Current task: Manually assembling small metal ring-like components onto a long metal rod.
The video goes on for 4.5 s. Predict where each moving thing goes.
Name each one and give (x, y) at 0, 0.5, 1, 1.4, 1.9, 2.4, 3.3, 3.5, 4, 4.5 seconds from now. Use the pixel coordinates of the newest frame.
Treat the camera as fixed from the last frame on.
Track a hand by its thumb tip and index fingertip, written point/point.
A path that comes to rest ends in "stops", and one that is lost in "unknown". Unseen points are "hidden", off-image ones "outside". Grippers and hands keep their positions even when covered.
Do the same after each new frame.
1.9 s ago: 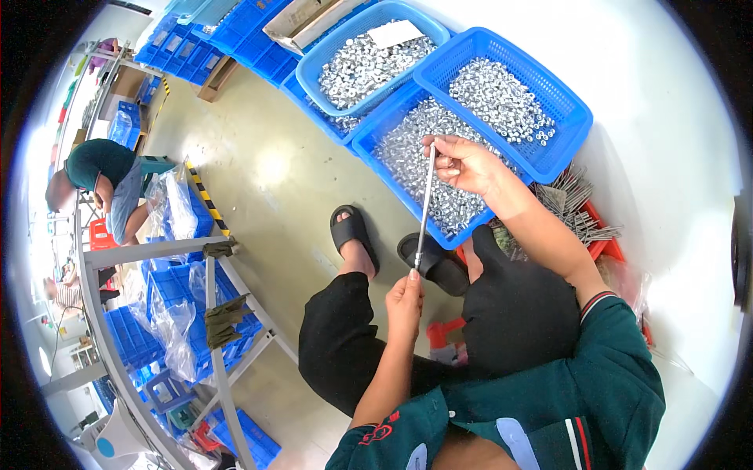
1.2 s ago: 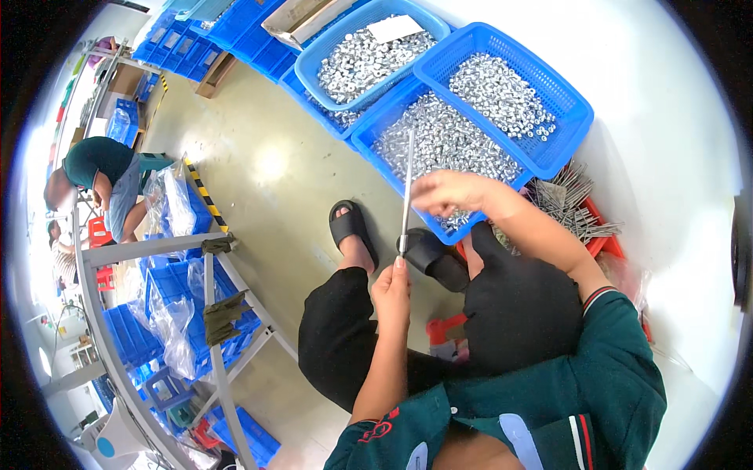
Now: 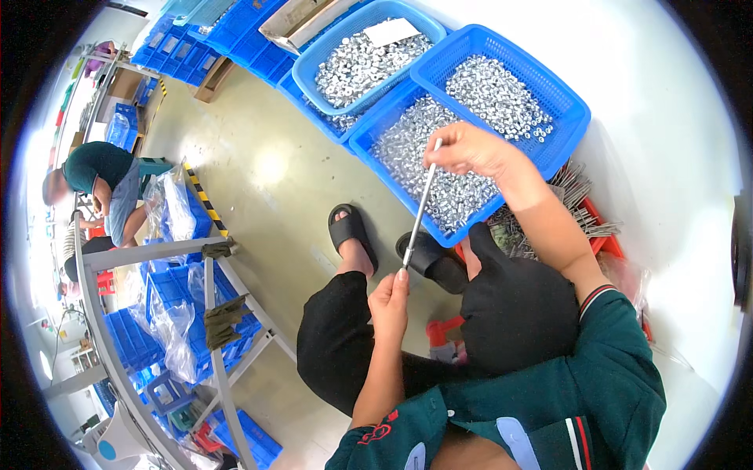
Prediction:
long metal rod: (420, 211) (401, 203) (420, 210) (422, 210) (401, 200) (409, 205) (415, 207) (405, 203) (428, 209) (424, 216)
handful of small metal rings: hidden (445, 174) (449, 161) (456, 155) (452, 160) (449, 164) (436, 165) (434, 179) (456, 154) (449, 163)
right hand: (428, 162)/(425, 165) (430, 154)/(424, 160) (438, 135)/(425, 137) (433, 136)/(432, 138) (419, 195)/(409, 194) (440, 142)/(435, 147) (428, 142)/(418, 153) (428, 167)/(415, 165) (447, 125)/(438, 134) (433, 140)/(428, 148)

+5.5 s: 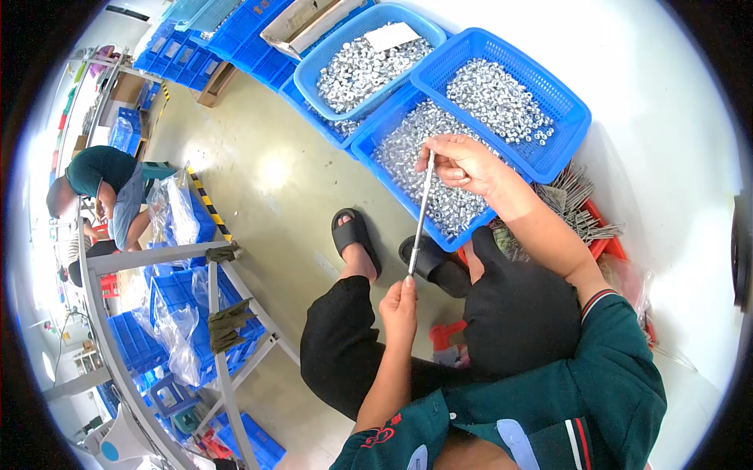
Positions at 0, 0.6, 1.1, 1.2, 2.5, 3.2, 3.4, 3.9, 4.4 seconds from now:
long metal rod: (421, 217) (406, 208) (424, 213) (424, 214) (400, 210) (412, 209) (415, 213) (426, 216) (413, 214)
handful of small metal rings: (446, 166) (439, 154) (434, 144) (434, 148) hidden hidden hidden hidden hidden
handful of small metal rings: hidden hidden hidden hidden hidden (451, 167) (450, 167) (460, 167) (443, 194)
right hand: (433, 140)/(429, 155) (427, 183)/(415, 179) (440, 141)/(427, 128) (439, 145)/(427, 129) (451, 222)/(443, 194) (447, 148)/(435, 155) (444, 152)/(430, 154) (443, 146)/(436, 150) (417, 197)/(418, 196)

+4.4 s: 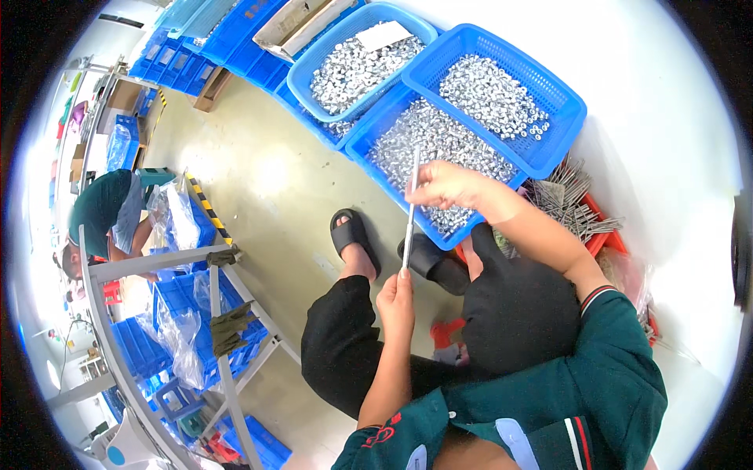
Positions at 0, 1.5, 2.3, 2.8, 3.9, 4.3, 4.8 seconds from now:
handful of small metal rings: (440, 192) (452, 171) (453, 172) (460, 168) (452, 168) (454, 164) (447, 173)
right hand: (413, 195)/(414, 194) (431, 148)/(428, 160) (437, 154)/(428, 160) (440, 144)/(433, 150) (435, 137)/(430, 152) (429, 147)/(427, 155) (436, 161)/(430, 160)

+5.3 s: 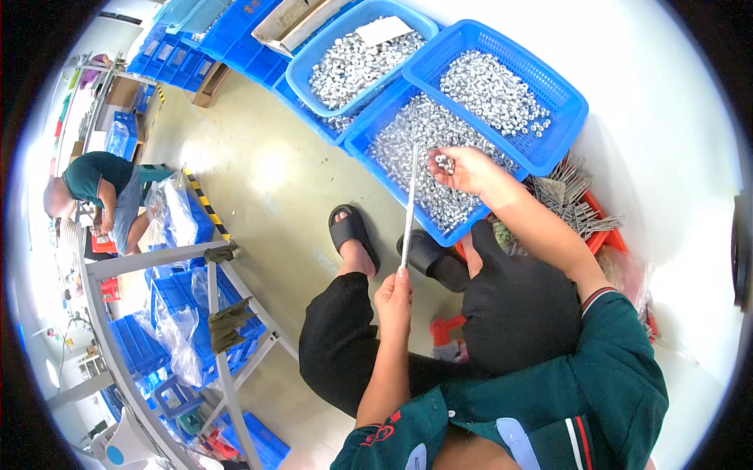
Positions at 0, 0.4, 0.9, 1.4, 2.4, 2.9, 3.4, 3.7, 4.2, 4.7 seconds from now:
right hand: (438, 149)/(428, 155) (436, 140)/(428, 147) (431, 138)/(430, 149) (430, 142)/(426, 149) (430, 158)/(420, 162) (438, 135)/(431, 144) (433, 145)/(424, 144) (431, 147)/(425, 144) (427, 137)/(418, 143) (427, 162)/(416, 160)

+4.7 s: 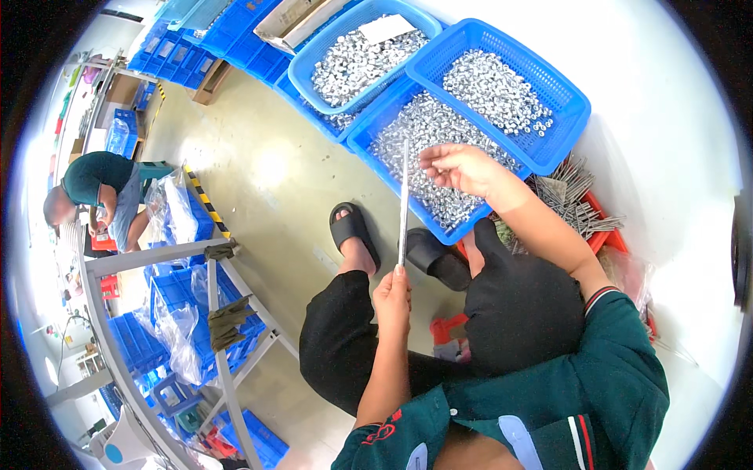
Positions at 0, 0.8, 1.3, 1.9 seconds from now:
handful of small metal rings: (442, 172) (454, 160) (441, 175) (456, 160)
right hand: (432, 160)/(421, 158) (440, 136)/(430, 141) (432, 164)/(423, 163) (444, 130)/(436, 141)

